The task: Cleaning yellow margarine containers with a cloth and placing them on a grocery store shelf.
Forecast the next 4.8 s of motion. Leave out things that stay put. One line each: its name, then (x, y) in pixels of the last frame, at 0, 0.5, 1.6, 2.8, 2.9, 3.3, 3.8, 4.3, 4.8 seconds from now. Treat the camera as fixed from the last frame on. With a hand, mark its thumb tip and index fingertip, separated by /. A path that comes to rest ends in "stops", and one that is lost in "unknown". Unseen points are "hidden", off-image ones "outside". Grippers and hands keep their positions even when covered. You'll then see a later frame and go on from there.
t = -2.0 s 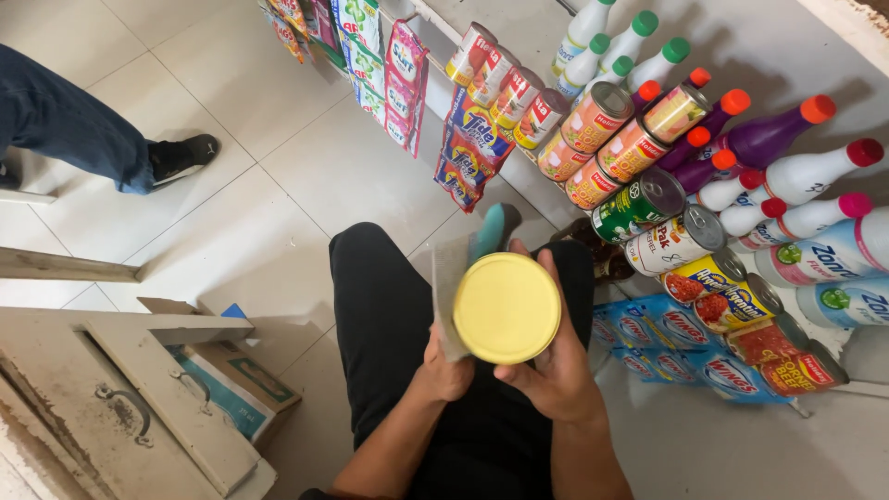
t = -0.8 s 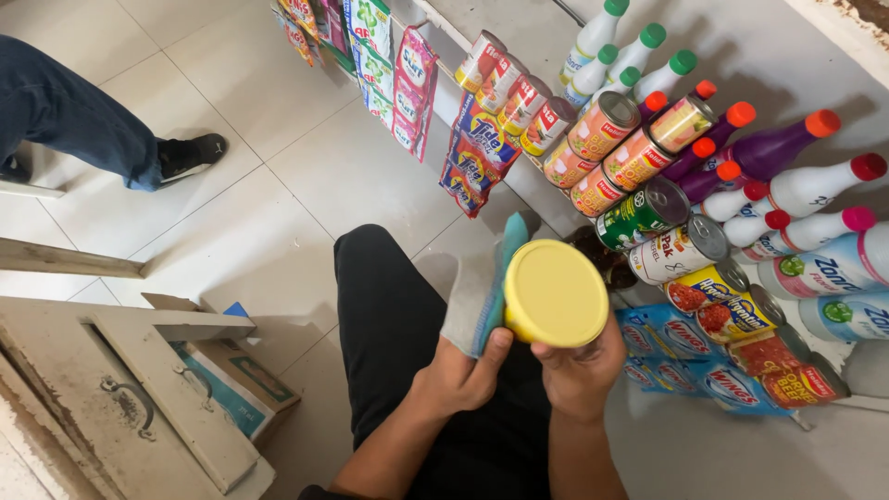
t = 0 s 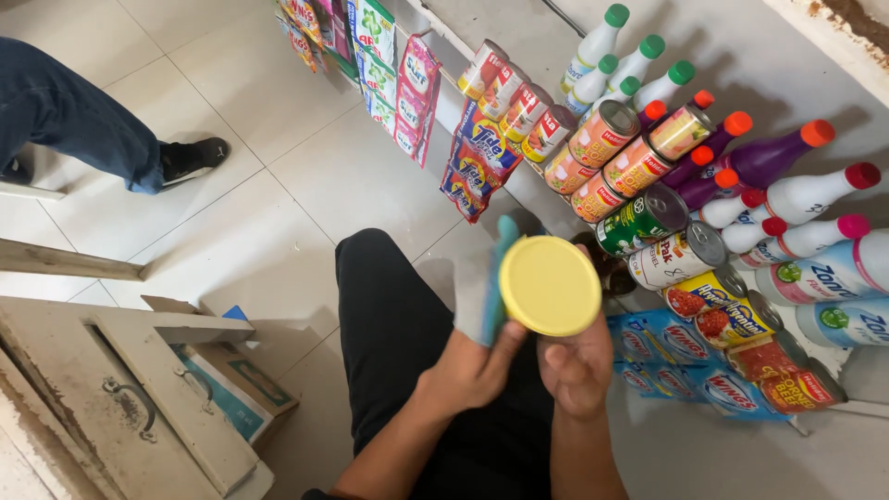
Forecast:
yellow margarine tub: (549, 286) (544, 290) (524, 289) (528, 286) (543, 276) (530, 283) (524, 303) (525, 283) (528, 286)
teal and grey cloth: (482, 285) (482, 275) (462, 270) (469, 271) (475, 276) (463, 274) stops
left hand: (526, 326)/(511, 256) (504, 326)/(509, 263) (501, 333)/(492, 258) (494, 335)/(493, 260) (504, 342)/(496, 264) (497, 338)/(489, 269) (506, 338)/(504, 276) (505, 338)/(494, 261) (505, 343)/(498, 264)
right hand: (553, 353)/(577, 255) (504, 334)/(580, 249) (474, 337)/(555, 256) (498, 333)/(543, 271) (504, 315)/(564, 261) (497, 327)/(544, 264) (494, 344)/(549, 265) (498, 332)/(541, 266) (512, 332)/(549, 256)

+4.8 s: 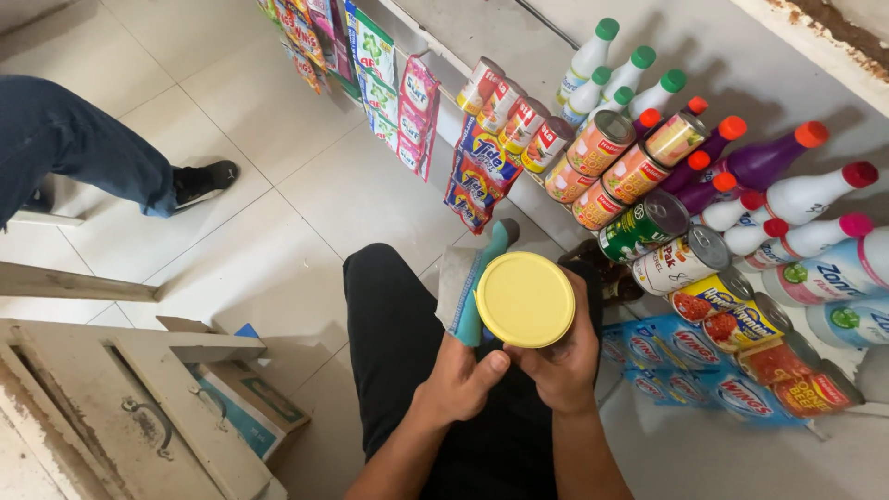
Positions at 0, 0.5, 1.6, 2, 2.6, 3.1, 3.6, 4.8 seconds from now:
yellow margarine tub: (525, 300) (522, 293) (527, 297) (528, 291) (537, 297) (537, 298) (536, 298) (537, 282)
left hand: (503, 357)/(494, 279) (490, 357)/(480, 284) (497, 354)/(486, 281) (475, 336)/(484, 274) (465, 316)/(472, 286) (485, 324)/(486, 275) (488, 323)/(499, 282) (496, 317)/(494, 256)
right hand: (510, 345)/(544, 271) (504, 341)/(541, 278) (500, 345)/(534, 287) (497, 338)/(541, 282) (516, 344)/(551, 285) (514, 344)/(553, 285) (512, 344)/(553, 284) (506, 325)/(549, 275)

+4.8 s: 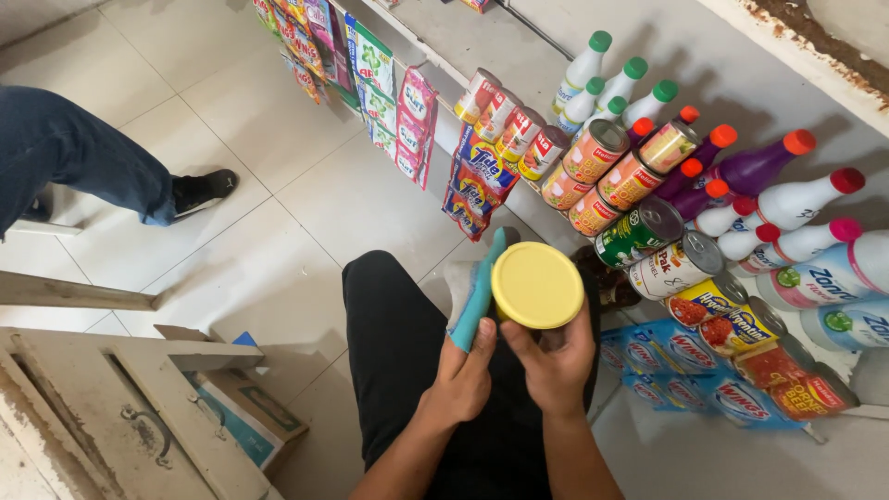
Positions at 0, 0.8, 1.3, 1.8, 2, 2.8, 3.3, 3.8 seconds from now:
yellow margarine tub: (536, 286) (519, 290) (530, 297) (536, 294) (535, 279) (541, 289) (545, 289) (535, 280)
left hand: (495, 321)/(493, 260) (477, 317)/(491, 281) (484, 315)/(495, 271) (495, 317)/(500, 264) (492, 321)/(492, 270) (497, 325)/(496, 271) (496, 327)/(496, 277) (491, 320)/(490, 272)
right hand: (505, 329)/(548, 279) (512, 335)/(535, 281) (529, 337)/(550, 279) (539, 336)/(553, 284) (517, 320)/(554, 270) (560, 321)/(574, 263) (571, 321)/(578, 262) (571, 304)/(574, 264)

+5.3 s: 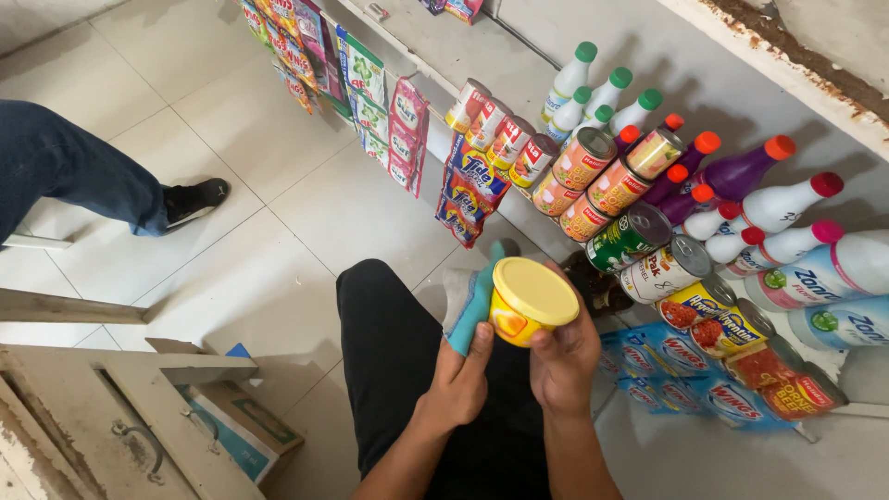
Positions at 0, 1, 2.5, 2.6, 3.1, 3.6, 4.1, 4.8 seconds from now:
left hand: (489, 327)/(497, 287) (483, 329)/(489, 285) (481, 331)/(480, 284) (489, 336)/(490, 291) (489, 331)/(497, 299) (486, 331)/(489, 288) (503, 327)/(499, 265) (492, 330)/(489, 279)
right hand: (533, 338)/(549, 272) (527, 335)/(552, 268) (511, 324)/(550, 267) (504, 330)/(552, 268) (535, 311)/(559, 272) (521, 321)/(543, 268) (520, 333)/(557, 267) (527, 317)/(558, 266)

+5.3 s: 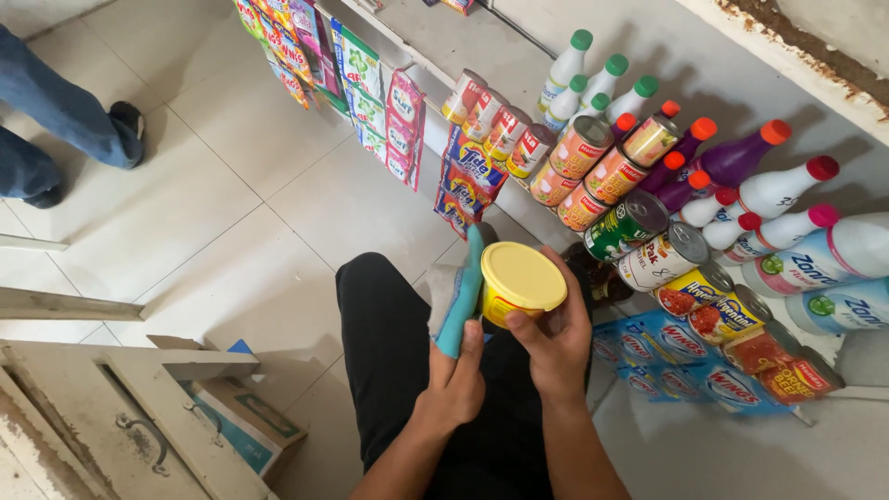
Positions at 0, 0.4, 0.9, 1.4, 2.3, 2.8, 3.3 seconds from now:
yellow margarine tub: (522, 285) (523, 287) (527, 281) (521, 278) (515, 294) (519, 280) (537, 273)
teal and grey cloth: (457, 294) (460, 292) (463, 291) (460, 287) (454, 291) (460, 293) (474, 284)
left hand: (477, 326)/(475, 272) (480, 313)/(488, 271) (482, 322)/(487, 291) (484, 316)/(481, 269) (476, 308)/(485, 269) (477, 290)/(496, 274) (496, 276)/(509, 264)
right hand: (507, 318)/(545, 255) (515, 319)/(543, 257) (515, 310)/(552, 256) (541, 292)/(550, 249) (520, 336)/(557, 261) (495, 320)/(561, 280) (509, 325)/(581, 277)

